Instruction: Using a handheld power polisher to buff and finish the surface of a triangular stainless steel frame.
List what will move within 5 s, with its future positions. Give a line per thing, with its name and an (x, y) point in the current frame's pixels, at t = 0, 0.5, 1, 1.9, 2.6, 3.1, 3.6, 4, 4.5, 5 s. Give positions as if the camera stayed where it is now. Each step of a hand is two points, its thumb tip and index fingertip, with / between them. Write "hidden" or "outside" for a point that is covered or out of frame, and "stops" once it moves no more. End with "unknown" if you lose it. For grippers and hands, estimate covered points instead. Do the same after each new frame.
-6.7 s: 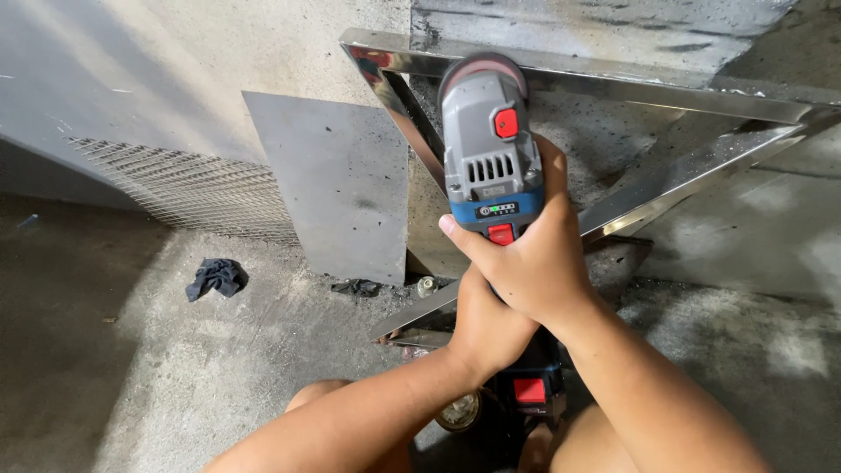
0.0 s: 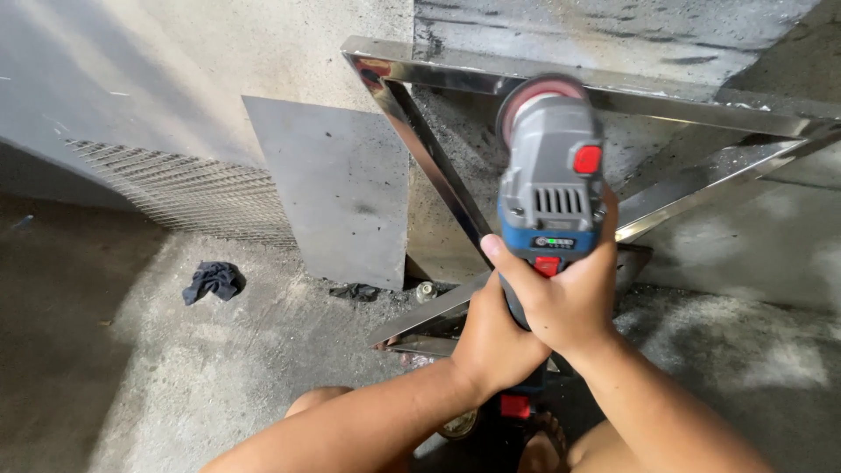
grey and blue cordless polisher: (552, 242) (559, 231) (559, 236) (524, 241) (557, 245) (521, 247) (540, 251) (548, 245) (569, 243) (547, 240)
right hand: (493, 240)/(570, 177) (504, 221)/(589, 177) (504, 226)/(583, 182) (472, 241)/(546, 177) (503, 234)/(581, 196) (471, 249)/(545, 185) (490, 249)/(573, 192) (493, 242)/(591, 183) (518, 235)/(604, 195) (500, 235)/(575, 185)

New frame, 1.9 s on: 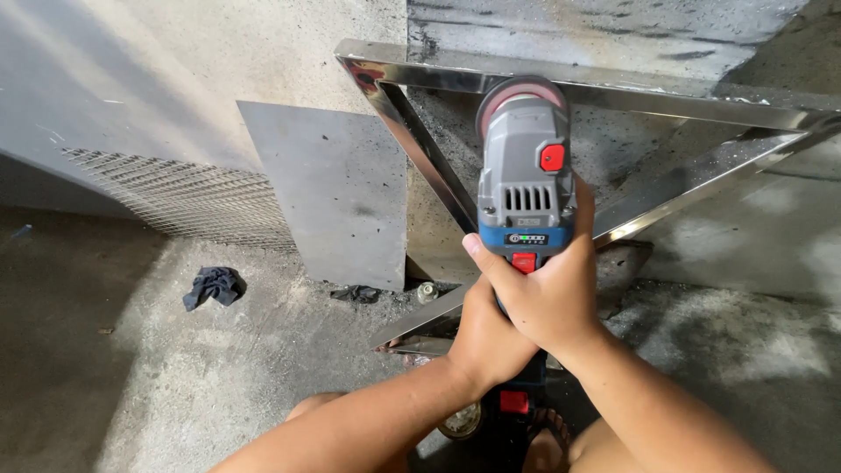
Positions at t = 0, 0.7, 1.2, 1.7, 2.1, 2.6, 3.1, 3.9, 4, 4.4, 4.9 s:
grey and blue cordless polisher: (526, 239) (560, 243) (523, 245) (543, 248) (550, 242) (571, 240) (549, 237) (555, 245) (564, 248) (542, 244) (555, 252)
left hand: (550, 301)/(550, 270) (558, 313)/(554, 279) (548, 305)/(550, 275) (556, 314)/(555, 280) (554, 310)/(557, 274) (550, 309)/(545, 273) (550, 301)/(541, 271) (545, 310)/(541, 279) (550, 315)/(544, 285) (552, 311)/(545, 272) (555, 318)/(543, 281)
right hand: (473, 241)/(548, 174) (505, 233)/(583, 193) (473, 248)/(546, 182) (492, 248)/(575, 189) (495, 241)/(593, 179) (520, 233)/(606, 191) (502, 234)/(577, 181) (503, 238)/(586, 192) (510, 237)/(591, 194) (491, 242)/(567, 183) (502, 246)/(575, 193)

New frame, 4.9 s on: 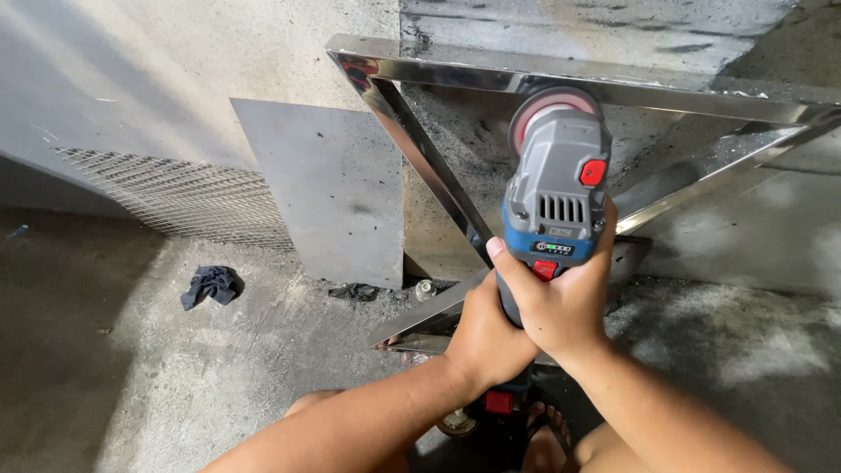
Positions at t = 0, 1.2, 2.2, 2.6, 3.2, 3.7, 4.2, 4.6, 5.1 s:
grey and blue cordless polisher: (552, 248) (485, 235) (492, 239) (515, 243) (549, 246) (604, 221) (566, 216) (576, 222) (567, 233)
left hand: (552, 314)/(540, 277) (528, 292)/(521, 250) (536, 298)/(527, 257) (540, 303)/(529, 265) (539, 311)/(530, 272) (551, 301)/(539, 272) (551, 296)/(542, 260) (554, 303)/(546, 264) (550, 305)/(541, 271)
right hand: (497, 242)/(572, 188) (442, 244)/(508, 163) (449, 250)/(512, 166) (468, 248)/(541, 174) (494, 238)/(575, 186) (546, 207)/(628, 177) (507, 212)/(594, 155) (518, 214)/(603, 174) (512, 224)/(592, 186)

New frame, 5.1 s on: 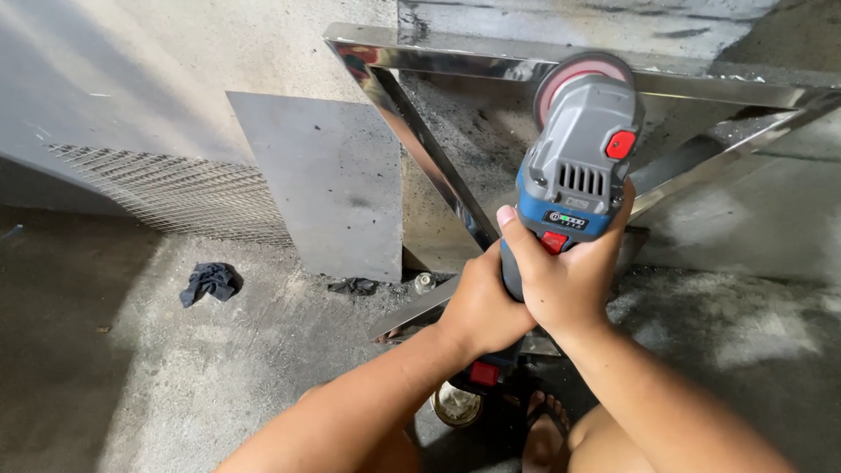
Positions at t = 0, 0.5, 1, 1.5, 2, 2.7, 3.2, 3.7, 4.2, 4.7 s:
grey and blue cordless polisher: (565, 221) (545, 223) (554, 223) (552, 230) (514, 224) (462, 217) (484, 227) (510, 231) (567, 239) (547, 221)
right hand: (510, 212)/(590, 172) (494, 221)/(571, 161) (505, 217)/(587, 166) (505, 225)/(593, 171) (472, 228)/(550, 153) (430, 231)/(488, 132) (450, 236)/(514, 145) (468, 237)/(542, 160) (513, 227)/(595, 181) (497, 218)/(582, 162)

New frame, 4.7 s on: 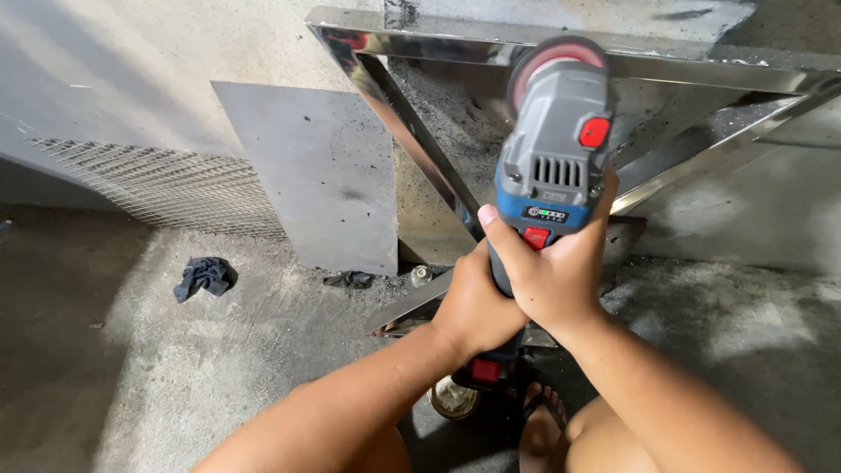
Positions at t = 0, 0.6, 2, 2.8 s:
grey and blue cordless polisher: (544, 214) (544, 210) (476, 201) (495, 208)
left hand: (541, 286)/(532, 250) (542, 286)/(533, 251) (519, 263)/(514, 228) (535, 270)/(530, 228)
right hand: (492, 211)/(580, 153) (490, 209)/(569, 147) (430, 212)/(504, 119) (452, 220)/(526, 131)

